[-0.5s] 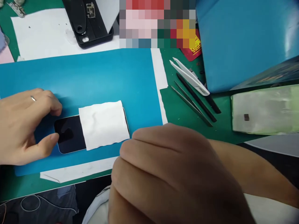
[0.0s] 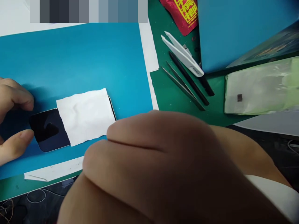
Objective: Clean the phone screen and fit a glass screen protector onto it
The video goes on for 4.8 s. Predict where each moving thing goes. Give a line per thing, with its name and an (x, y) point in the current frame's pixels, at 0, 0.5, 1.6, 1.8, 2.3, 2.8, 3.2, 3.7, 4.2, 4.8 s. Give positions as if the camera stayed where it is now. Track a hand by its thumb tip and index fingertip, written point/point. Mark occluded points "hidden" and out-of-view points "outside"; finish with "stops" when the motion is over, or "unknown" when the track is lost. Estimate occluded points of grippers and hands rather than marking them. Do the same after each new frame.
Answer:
white cleaning wipe: (86, 116) (87, 116) (86, 114) (85, 111) (80, 99) (69, 96) (68, 96) (63, 100) (58, 102) (56, 103)
smartphone with black screen: (72, 124) (72, 124) (72, 124) (72, 124) (68, 103) (69, 103) (70, 103) (66, 99) stops

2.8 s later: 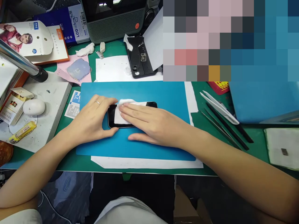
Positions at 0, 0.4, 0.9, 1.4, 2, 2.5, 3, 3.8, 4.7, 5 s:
white cleaning wipe: (127, 110) (126, 110) (121, 112) (119, 112) (116, 112) (116, 109) (133, 107) (131, 110) (132, 109) (133, 108)
left hand: (115, 127)/(118, 105) (118, 126)/(118, 106) (120, 139)/(125, 102) (117, 131)/(126, 112) (113, 121)/(119, 113) (123, 136)/(134, 116) (148, 138)/(156, 113) (136, 140)/(159, 119) (135, 133)/(161, 119) (136, 133)/(161, 119)
right hand: (128, 136)/(121, 114) (125, 138)/(119, 115) (121, 154)/(111, 120) (119, 156)/(109, 123) (142, 113)/(132, 108) (154, 85)/(144, 97) (156, 82)/(143, 93) (165, 74)/(146, 93) (175, 71)/(149, 94) (175, 70)/(148, 95)

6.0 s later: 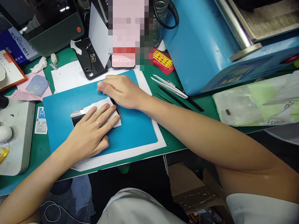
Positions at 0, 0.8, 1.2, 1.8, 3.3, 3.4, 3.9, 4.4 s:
white cleaning wipe: (102, 111) (95, 112) (84, 117) (105, 108) (105, 110) (105, 109) (105, 110) (104, 114)
left hand: (105, 134)/(120, 117) (103, 132)/(107, 121) (90, 139)/(96, 123) (112, 132)/(119, 115) (100, 120)/(107, 107) (99, 119)/(107, 106) (100, 118)/(106, 106) (102, 121)/(104, 108)
right hand: (97, 82)/(104, 99) (103, 96)/(102, 101) (115, 126)/(104, 104) (121, 119)/(106, 104) (118, 123)/(108, 105) stops

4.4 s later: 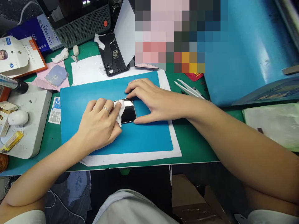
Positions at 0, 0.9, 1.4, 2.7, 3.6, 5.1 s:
white cleaning wipe: (119, 111) (119, 117) (126, 120) (128, 123) (129, 117) (130, 121)
left hand: (116, 118)/(120, 105) (116, 118)/(123, 111) (120, 125)/(130, 119) (120, 126)/(132, 119) (122, 122)/(132, 112) (122, 123)/(133, 117)
right hand: (132, 123)/(125, 102) (133, 125)/(124, 102) (131, 124)/(123, 101) (131, 124)/(122, 100) (130, 124)/(122, 101) (136, 128)/(121, 101)

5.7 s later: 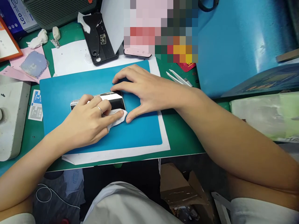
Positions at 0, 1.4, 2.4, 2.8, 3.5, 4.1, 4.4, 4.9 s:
white cleaning wipe: (117, 117) (115, 105) (116, 121) (118, 120) (116, 122) (117, 120) (116, 121) (115, 123)
left hand: (108, 120)/(122, 113) (108, 107)/(119, 93) (111, 120)/(122, 112) (112, 122)/(123, 111) (110, 120)/(123, 111) stops
right hand: (123, 122)/(110, 94) (120, 118)/(112, 94) (120, 112)/(113, 95) (125, 111)/(113, 95) (124, 116)/(113, 96) stops

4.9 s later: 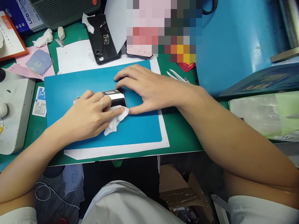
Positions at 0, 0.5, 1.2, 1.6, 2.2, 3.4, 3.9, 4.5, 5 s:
white cleaning wipe: (116, 119) (117, 117) (117, 117) (117, 117) (116, 117) (73, 91) (72, 105) stops
left hand: (110, 116)/(123, 109) (111, 117)/(124, 110) (113, 118)/(124, 109) (112, 117)/(124, 109) (109, 114)/(123, 108) (70, 85)/(76, 82) (86, 129)/(77, 103) (85, 126)/(76, 106) (81, 122)/(75, 108)
right hand: (124, 113)/(114, 94) (124, 114)/(113, 94) (123, 114)/(114, 93) (124, 114)/(114, 94) (124, 115)/(113, 93) (118, 114)/(109, 91) (80, 105)/(77, 106) (76, 105)/(79, 107) (72, 108)/(78, 106)

